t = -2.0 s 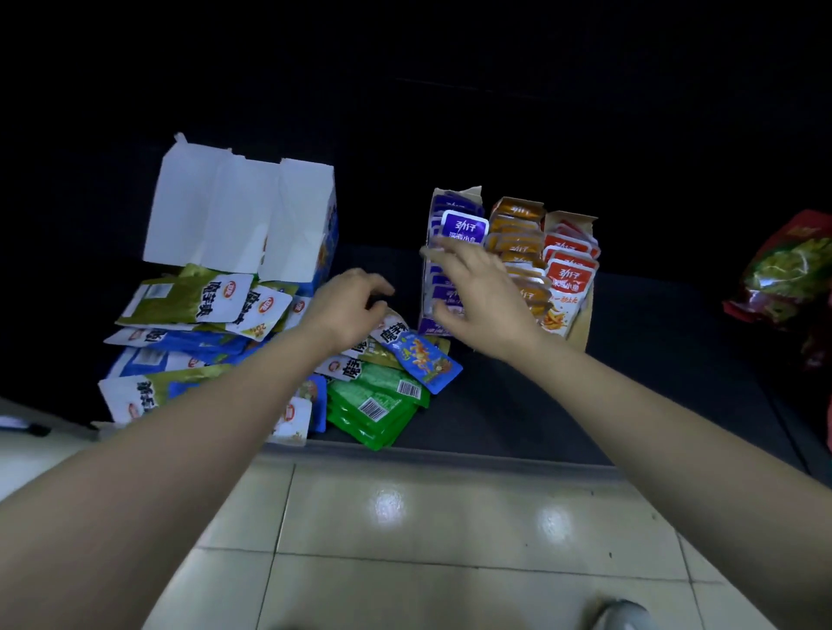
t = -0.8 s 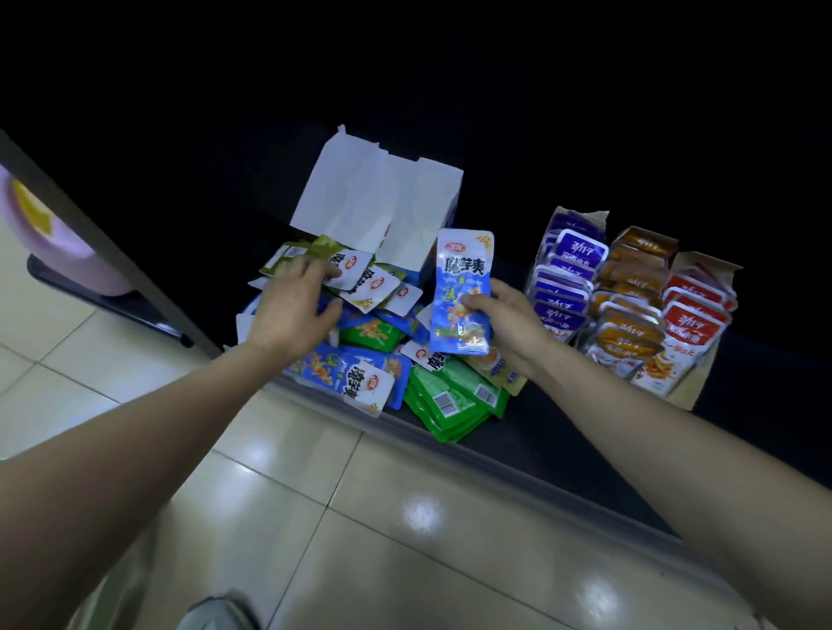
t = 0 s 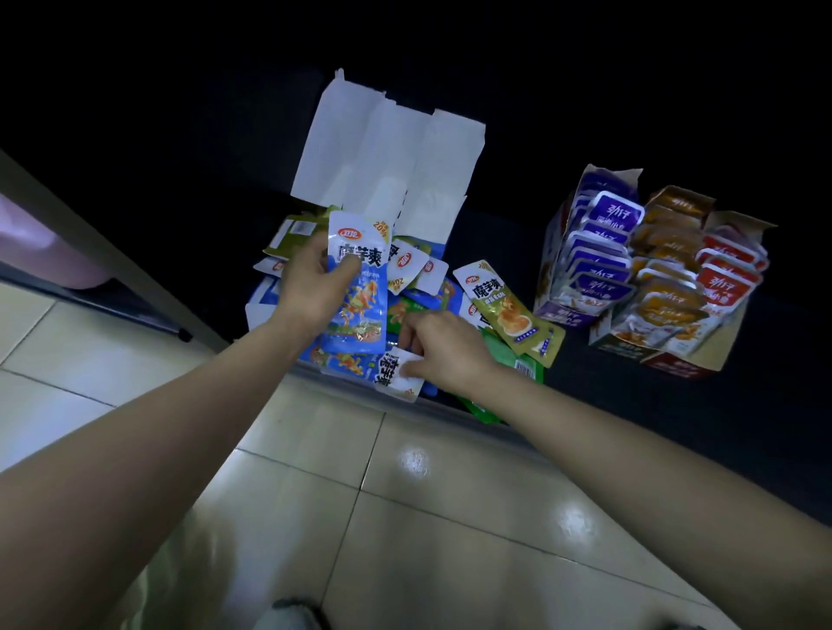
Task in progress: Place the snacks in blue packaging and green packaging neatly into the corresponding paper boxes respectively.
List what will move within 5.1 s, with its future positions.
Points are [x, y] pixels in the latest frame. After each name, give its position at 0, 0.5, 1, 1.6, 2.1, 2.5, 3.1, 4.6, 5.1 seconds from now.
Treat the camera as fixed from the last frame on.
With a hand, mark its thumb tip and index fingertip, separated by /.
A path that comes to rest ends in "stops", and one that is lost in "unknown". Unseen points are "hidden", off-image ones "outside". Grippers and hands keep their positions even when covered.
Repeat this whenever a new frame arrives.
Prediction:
blue snack packet stack: [356, 283] [369, 291] [494, 352] [433, 368] [356, 394] [471, 402] [731, 420] [754, 433] [774, 452]
blue snack packet: [373, 368] [473, 335] [511, 357] hidden hidden hidden hidden hidden hidden
blue snack packet: hidden [385, 371] [385, 371] [409, 371] [425, 371] [542, 367] hidden hidden hidden
left hand: [351, 258]/[357, 249] [370, 254]/[383, 235] [510, 346]/[502, 304] [442, 338]/[430, 320] [348, 360]/[333, 352] [429, 355]/[426, 353] [684, 362]/[651, 354] [575, 389]/[576, 363] [556, 375]/[564, 361]
right hand: [398, 369]/[404, 347] [494, 282]/[487, 278] [530, 302]/[567, 269] [489, 338]/[488, 331] [436, 340]/[447, 343] [517, 363]/[520, 333] [650, 404]/[634, 396] [677, 421]/[681, 417] [689, 377]/[736, 342]

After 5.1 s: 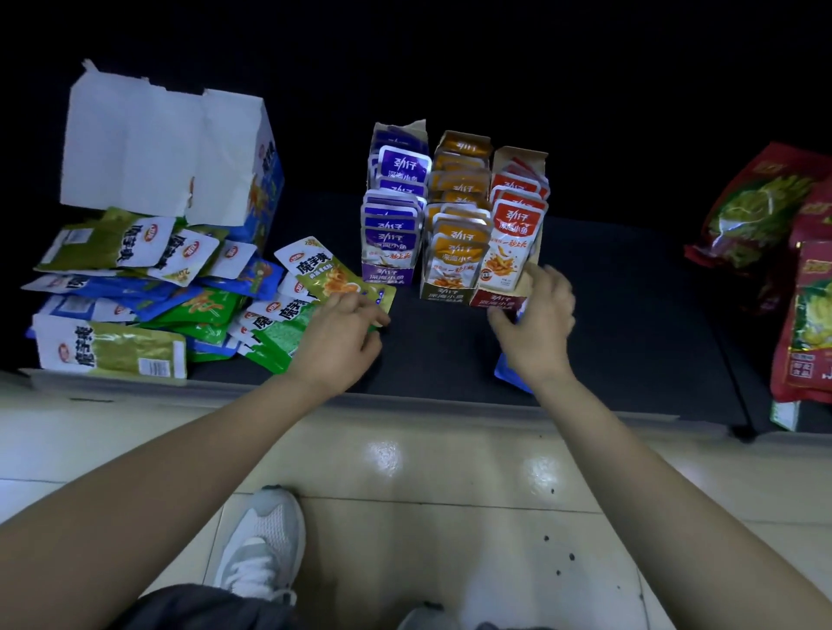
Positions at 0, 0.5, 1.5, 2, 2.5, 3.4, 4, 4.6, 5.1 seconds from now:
bunch of green snack packets: [276, 333] [276, 333] [298, 320] [360, 303] [365, 323] [367, 340] [368, 349] [328, 340] [373, 359]
left hand: [373, 332]/[384, 318] [232, 360]/[239, 329] [243, 315]/[230, 285] [313, 308]/[324, 317] [337, 316]/[346, 322] [340, 321]/[324, 325] [331, 323]/[337, 314] [274, 350]/[279, 336] [333, 350]/[325, 346]
right hand: [491, 307]/[527, 266] [285, 385]/[307, 310] [328, 307]/[334, 293] [378, 303]/[367, 300] [389, 327]/[378, 313] [412, 343]/[410, 327] [383, 353]/[373, 340] [348, 339]/[335, 326] [391, 359]/[383, 342]

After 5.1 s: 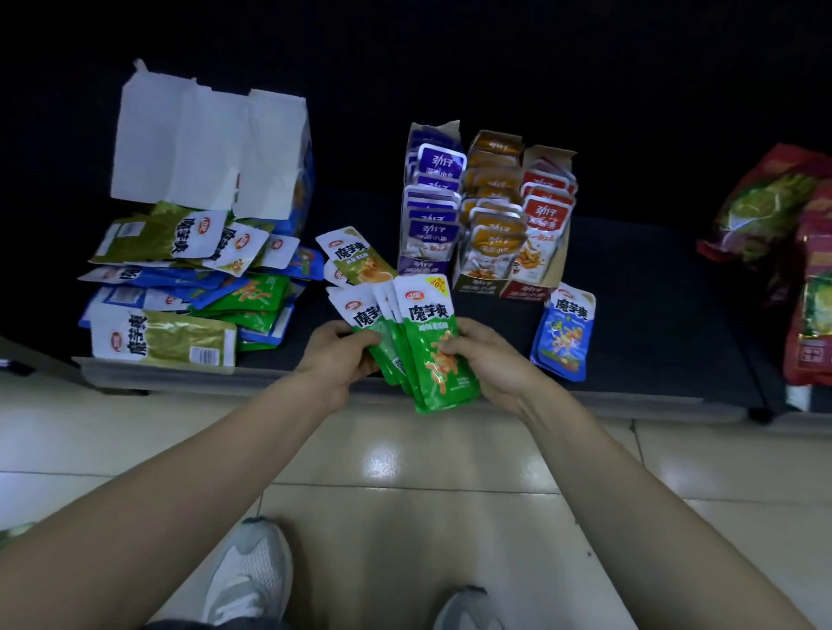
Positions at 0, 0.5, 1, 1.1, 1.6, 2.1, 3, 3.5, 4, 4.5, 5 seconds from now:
bunch of green snack packets: [426, 342] [432, 325] [458, 313] [459, 314] [423, 311] [356, 287] [264, 214] [294, 194] [301, 185] [331, 148] [429, 281]
green paper box: [208, 149] [208, 149] [208, 149] [208, 149] [208, 149] [208, 149] [208, 149] [208, 149] [194, 129] [231, 108] [346, 262]
left hand: [378, 338]/[372, 332] [395, 312]/[402, 314] [385, 322]/[379, 306] [387, 327]/[379, 310] [372, 322]/[373, 302] [351, 253]/[326, 276] [215, 254]/[220, 241] [189, 216]/[220, 195] [183, 182]/[199, 179] [225, 165]/[233, 157] [377, 340]/[385, 329]
right hand: [436, 345]/[427, 329] [435, 333]/[426, 319] [459, 325]/[451, 308] [459, 326]/[451, 308] [440, 317]/[434, 299] [365, 296]/[355, 261] [260, 220]/[260, 214] [278, 195]/[298, 198] [287, 193]/[305, 191] [318, 158]/[335, 153] [406, 285]/[424, 261]

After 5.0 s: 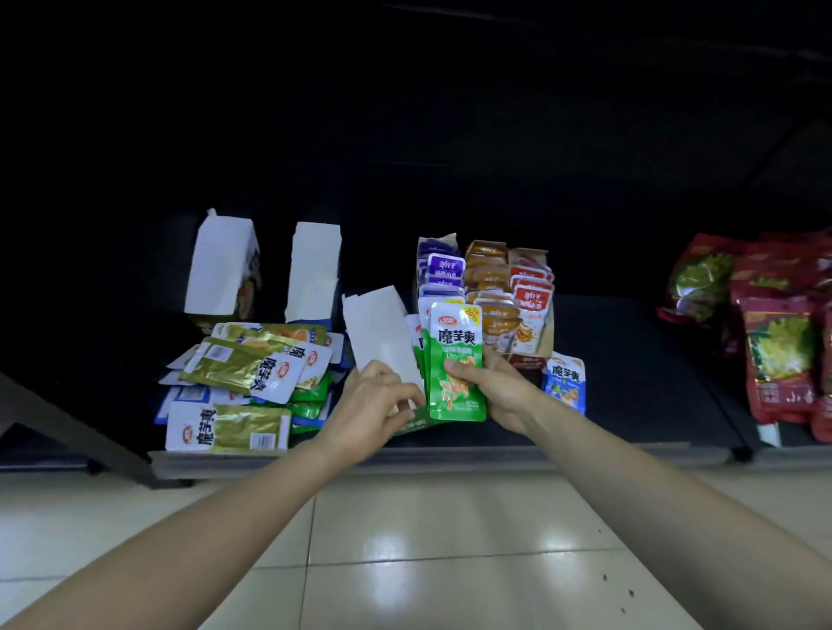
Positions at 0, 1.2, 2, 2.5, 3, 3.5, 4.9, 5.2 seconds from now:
bunch of green snack packets: [454, 361] [431, 308] [409, 376] [469, 358] [476, 346] stops
green paper box: [385, 351] [405, 430] [407, 427] [478, 420] stops
bunch of green snack packets: [309, 400] [309, 400] [309, 400] [309, 400] [309, 400] [309, 400] [342, 381] [388, 348]
left hand: [416, 413]/[423, 403] [385, 383]/[386, 372] [383, 375]/[389, 374] [454, 377]/[454, 360] [448, 370]/[450, 353] [293, 381]/[296, 361] [272, 393]/[254, 348] [294, 377]/[268, 344]
right hand: [437, 366]/[445, 345] [414, 323]/[442, 306] [418, 355]/[447, 320] [493, 364]/[485, 336] [505, 340]/[509, 316] [336, 362]/[332, 349] [356, 376]/[367, 365] [421, 339]/[422, 334]

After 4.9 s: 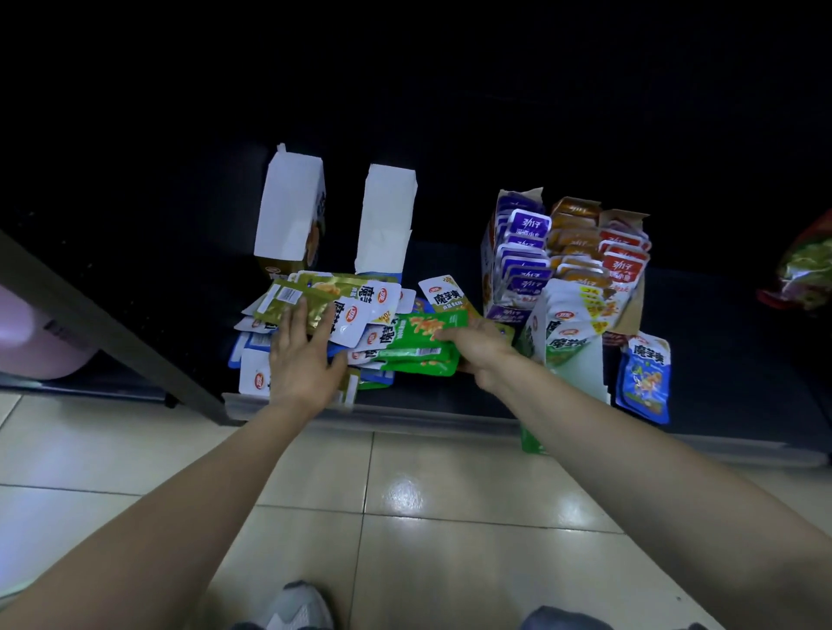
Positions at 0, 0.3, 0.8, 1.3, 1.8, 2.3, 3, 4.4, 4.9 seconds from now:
green paper box: [566, 379] [566, 379] [566, 379] [566, 379] [566, 379] [566, 379] [566, 379] [568, 403] [565, 403]
bunch of green snack packets: [416, 342] [475, 312] [434, 333] [457, 331] [460, 336] [459, 360] [440, 346] [628, 341] [599, 308]
gold snack packet: hidden hidden hidden hidden hidden [355, 306] [402, 332] [518, 376] [518, 376]
left hand: [341, 347]/[325, 299] [365, 333]/[339, 296] [425, 320]/[418, 310] [428, 327]/[430, 313] [437, 315]/[442, 319] [379, 328]/[359, 318] [394, 324]/[398, 330] [545, 364]/[549, 339] [542, 361]/[539, 331]
right hand: [428, 337]/[438, 326] [506, 305]/[508, 300] [460, 321]/[467, 316] [487, 314]/[485, 314] [458, 328]/[469, 312] [470, 362]/[473, 339] [443, 345]/[453, 326] [619, 350]/[620, 322] [589, 313]/[596, 296]

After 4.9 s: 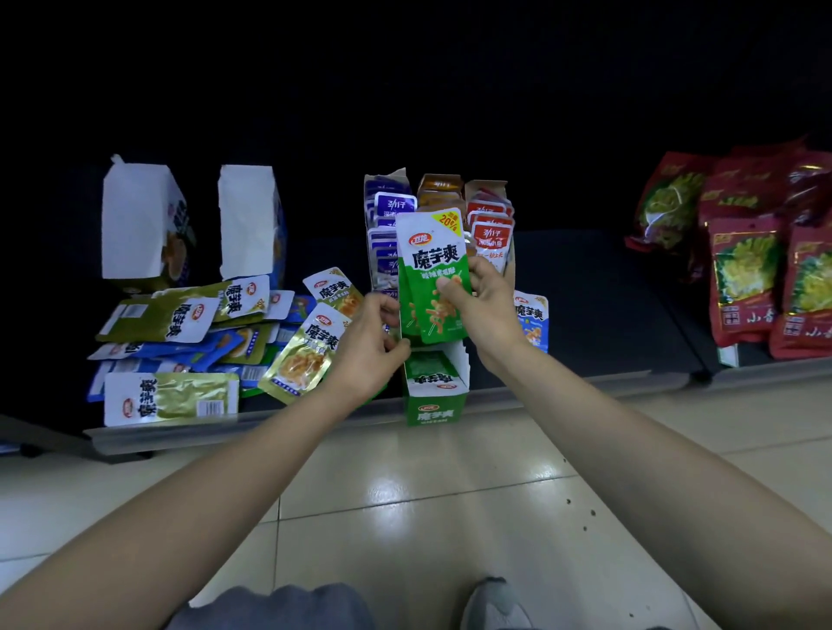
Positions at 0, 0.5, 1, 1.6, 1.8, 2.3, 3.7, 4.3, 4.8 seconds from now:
bunch of green snack packets: [420, 284] [420, 284] [420, 284] [420, 284] [420, 284] hidden [438, 279] [582, 241] [592, 219]
green paper box: [434, 373] [433, 371] [434, 370] [433, 370] [433, 370] [433, 370] [441, 371] [585, 314] [584, 277]
bunch of green snack packets: [433, 277] [424, 287] [430, 314] [428, 314] [429, 316] hidden [440, 302] [588, 263] [593, 240]
green snack packet: hidden hidden hidden [361, 372] [325, 333] [396, 281] [440, 343] [584, 276] [589, 255]
left hand: [407, 336]/[399, 308] [405, 339]/[397, 308] [410, 332]/[402, 308] [347, 393]/[353, 388] [335, 332]/[334, 331] [343, 257]/[341, 259] [413, 329]/[416, 321] [545, 293]/[540, 297] [513, 328]/[508, 286]
right hand: [439, 283]/[443, 265] [432, 297]/[436, 275] [447, 303]/[459, 286] [444, 318]/[456, 302] [450, 308]/[467, 294] [418, 308]/[417, 295] [448, 344]/[456, 331] [629, 304]/[609, 293] [625, 278]/[610, 255]

